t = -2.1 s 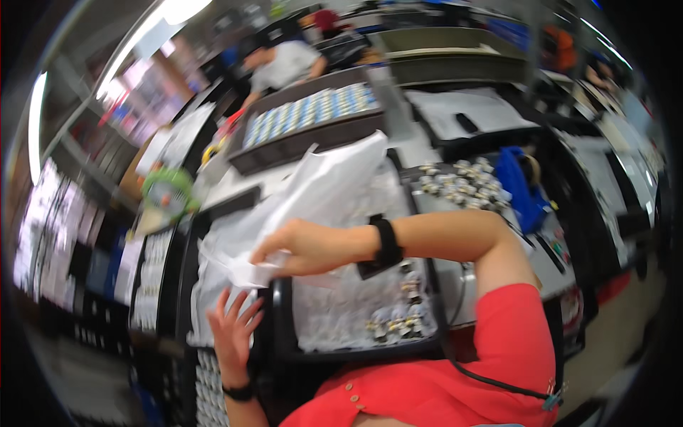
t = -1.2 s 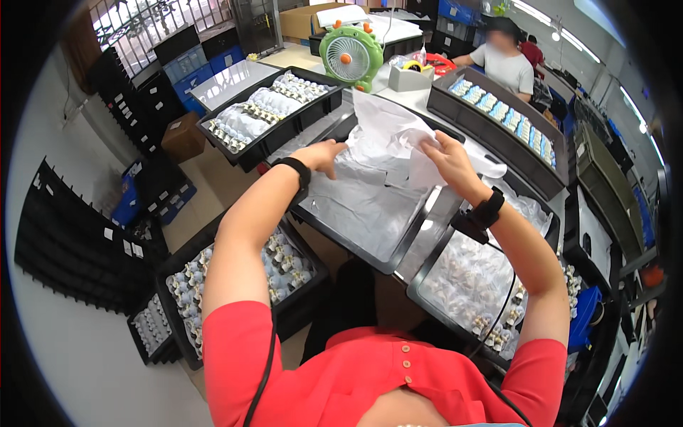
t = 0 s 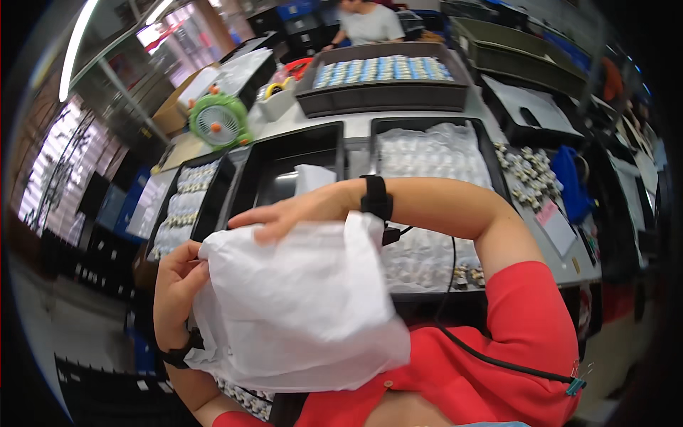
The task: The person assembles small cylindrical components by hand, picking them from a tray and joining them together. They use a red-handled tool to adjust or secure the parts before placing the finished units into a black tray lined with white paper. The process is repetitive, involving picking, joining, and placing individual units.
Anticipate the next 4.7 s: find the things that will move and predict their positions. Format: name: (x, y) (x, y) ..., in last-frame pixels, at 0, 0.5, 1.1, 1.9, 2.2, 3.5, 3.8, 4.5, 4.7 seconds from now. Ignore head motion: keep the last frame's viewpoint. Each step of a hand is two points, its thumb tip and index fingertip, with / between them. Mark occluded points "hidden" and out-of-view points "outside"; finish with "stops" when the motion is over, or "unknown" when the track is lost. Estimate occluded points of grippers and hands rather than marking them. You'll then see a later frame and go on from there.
smooth white paper sheet: (315, 179) (315, 179) (315, 179) (315, 179) (262, 220) (280, 215) (278, 213) (292, 219) (292, 219)
crumpled white paper sheet: (293, 304) (498, 100) (567, 131) (578, 139) stops
left hand: (211, 264)/(215, 257) (291, 206)/(292, 183) (251, 258)/(246, 249) (292, 240)/(295, 226) (296, 246)/(286, 217) (243, 248)/(247, 234) (294, 263)/(297, 233) (292, 268)/(290, 226) (289, 263)/(292, 223)
right hand: (251, 240)/(236, 230) (522, 86)/(520, 74) (553, 136)/(563, 136) (326, 184)/(318, 166) (307, 194)/(304, 166) (316, 140)/(317, 135) (310, 148)/(303, 132) (337, 194)/(327, 174) (334, 189)/(325, 170)

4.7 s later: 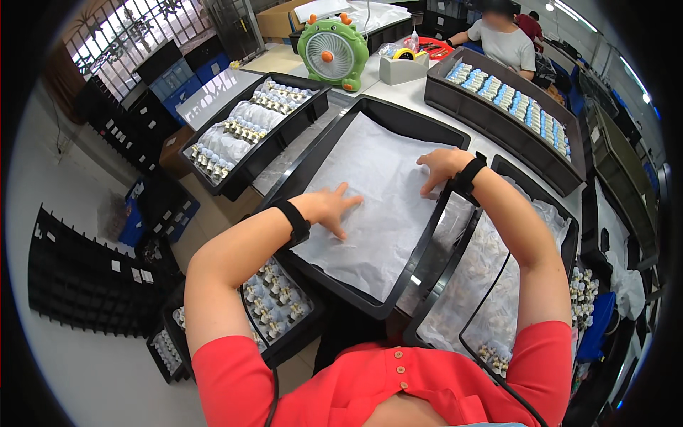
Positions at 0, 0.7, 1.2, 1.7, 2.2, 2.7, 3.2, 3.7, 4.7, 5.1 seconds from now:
small blue-haired figurine: (533, 315) (533, 315) (533, 315) (533, 315) (533, 315) (533, 307) (518, 260) (491, 230) (485, 236) (481, 245)
left hand: (339, 239)/(362, 199) (340, 283)/(355, 264) (319, 251)/(312, 226) (363, 243)/(368, 218) (474, 341)/(488, 320) (486, 348)/(496, 329) (508, 263)/(509, 234) (488, 233)/(485, 205) (489, 239)/(485, 217) (488, 243)/(492, 229)
right hand: (426, 194)/(424, 167) (424, 222)/(420, 206) (387, 252)/(388, 242) (503, 290)/(500, 257) (544, 296)/(546, 273) (531, 316)/(534, 293) (508, 279)/(527, 224) (480, 252)/(499, 204) (481, 258)/(503, 213) (477, 268)/(507, 214)

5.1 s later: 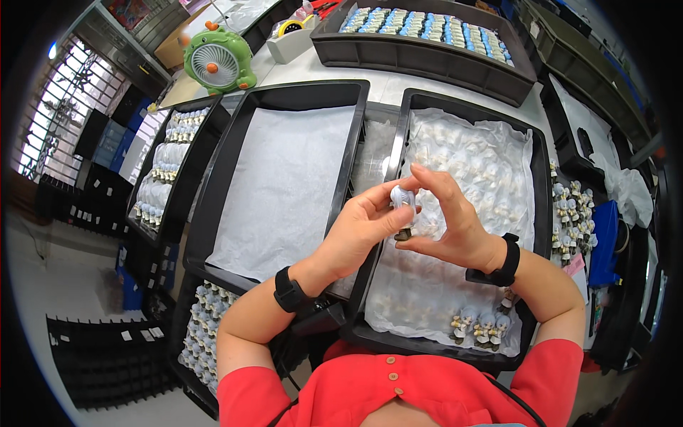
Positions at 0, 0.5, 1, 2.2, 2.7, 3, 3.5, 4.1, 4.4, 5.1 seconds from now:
small blue-haired figurine: (402, 210) (399, 209) (400, 202) (338, 115) (342, 117) stops
small blue-haired figurine: (462, 325) (462, 325) (462, 325) (462, 325) (464, 329) (456, 303) (389, 190) (397, 188) stops
left hand: (406, 208)/(415, 184) (392, 207)/(419, 176) (389, 200)/(417, 174) (341, 104)/(335, 99) (463, 323)/(468, 305) (456, 300)/(463, 282) (387, 195)/(387, 160) (388, 188)/(391, 164) (383, 185)/(386, 163) (385, 183)/(389, 164)
right hand: (409, 238)/(411, 167) (404, 241)/(415, 158) (409, 235)/(407, 176) (426, 190)/(419, 175) (453, 132)/(450, 118) (450, 143)/(444, 129) (415, 196)/(403, 188) (414, 195)/(412, 192) (413, 204)/(411, 189) (420, 197)/(415, 184)

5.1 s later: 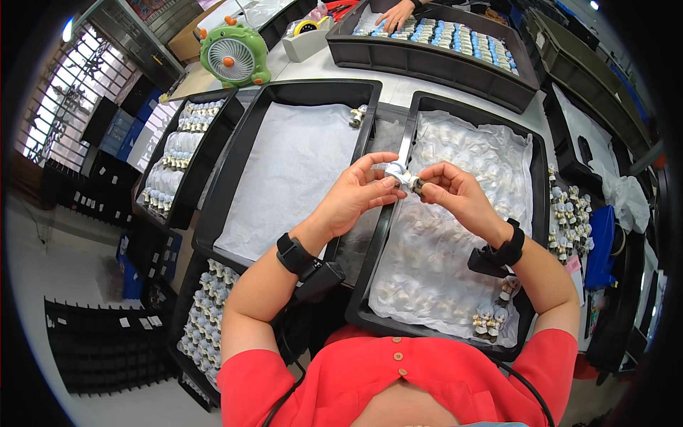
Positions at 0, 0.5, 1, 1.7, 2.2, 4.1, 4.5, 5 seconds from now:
small blue-haired figurine: (403, 178) (409, 182) (403, 195) (400, 190) (406, 180) (337, 115) (346, 115) (346, 115)
left hand: (393, 176)/(396, 160) (392, 169)/(398, 181) (388, 163)/(397, 201) (386, 163)/(404, 169) (391, 170)/(401, 155) (336, 101)/(329, 97) (472, 276)/(480, 261) (485, 288)/(498, 271)
right hand: (425, 190)/(420, 179) (429, 186)/(423, 172) (429, 185)/(426, 194) (415, 208)/(414, 194) (417, 200)/(418, 186) (453, 140)/(454, 118) (494, 113)/(497, 97) (473, 124)/(472, 115)

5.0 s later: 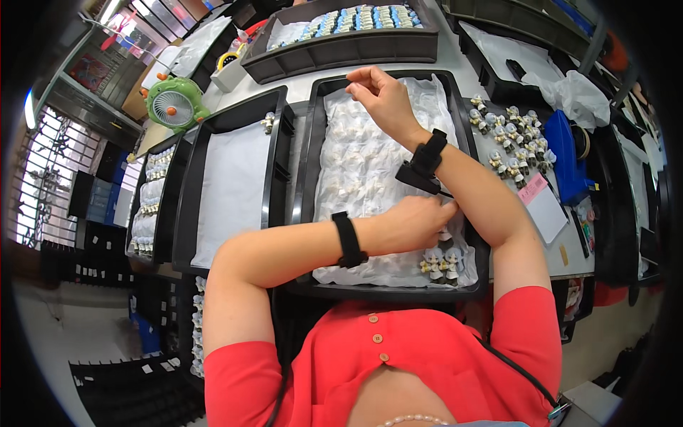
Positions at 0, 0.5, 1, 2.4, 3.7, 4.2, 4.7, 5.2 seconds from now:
small blue-haired figurine: (445, 234) (304, 157) (307, 157) (301, 144) (311, 140) (309, 146) (308, 148) (252, 126)
left hand: (432, 234)/(441, 213) (313, 164)/(293, 135) (310, 166)/(306, 132) (298, 153)/(294, 120) (306, 154)/(297, 121) (306, 154)/(296, 122) (309, 147)/(301, 123) (250, 125)/(242, 120)
right hand: (353, 86)/(352, 79) (321, 141)/(320, 152) (316, 170)/(315, 144) (325, 158)/(316, 131) (333, 138)/(314, 142) (328, 147)/(315, 146) (325, 163)/(321, 147) (325, 141)/(318, 122)

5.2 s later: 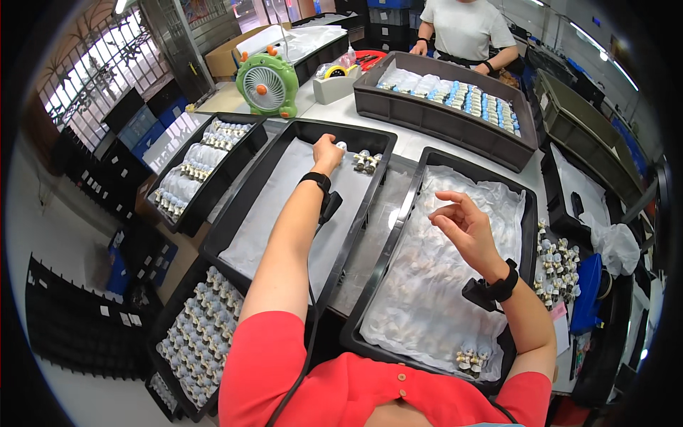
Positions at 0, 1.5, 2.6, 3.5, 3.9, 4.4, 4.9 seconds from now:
small blue-haired figurine: (340, 149) (354, 156) stops
small blue-haired figurine: (464, 359) (457, 317) (414, 215) (416, 212) (414, 212) stops
left hand: (341, 148)/(334, 138) (444, 306)/(454, 287) (405, 222)/(411, 194) (398, 208)/(411, 199) (399, 207)/(410, 197) (403, 209)/(413, 196) (405, 210)/(414, 195)
right hand: (439, 219)/(438, 196) (453, 194)/(448, 187) (426, 232)/(431, 225) (437, 223)/(438, 212) (437, 224)/(438, 214) (435, 229)/(429, 211) (431, 230)/(425, 212)

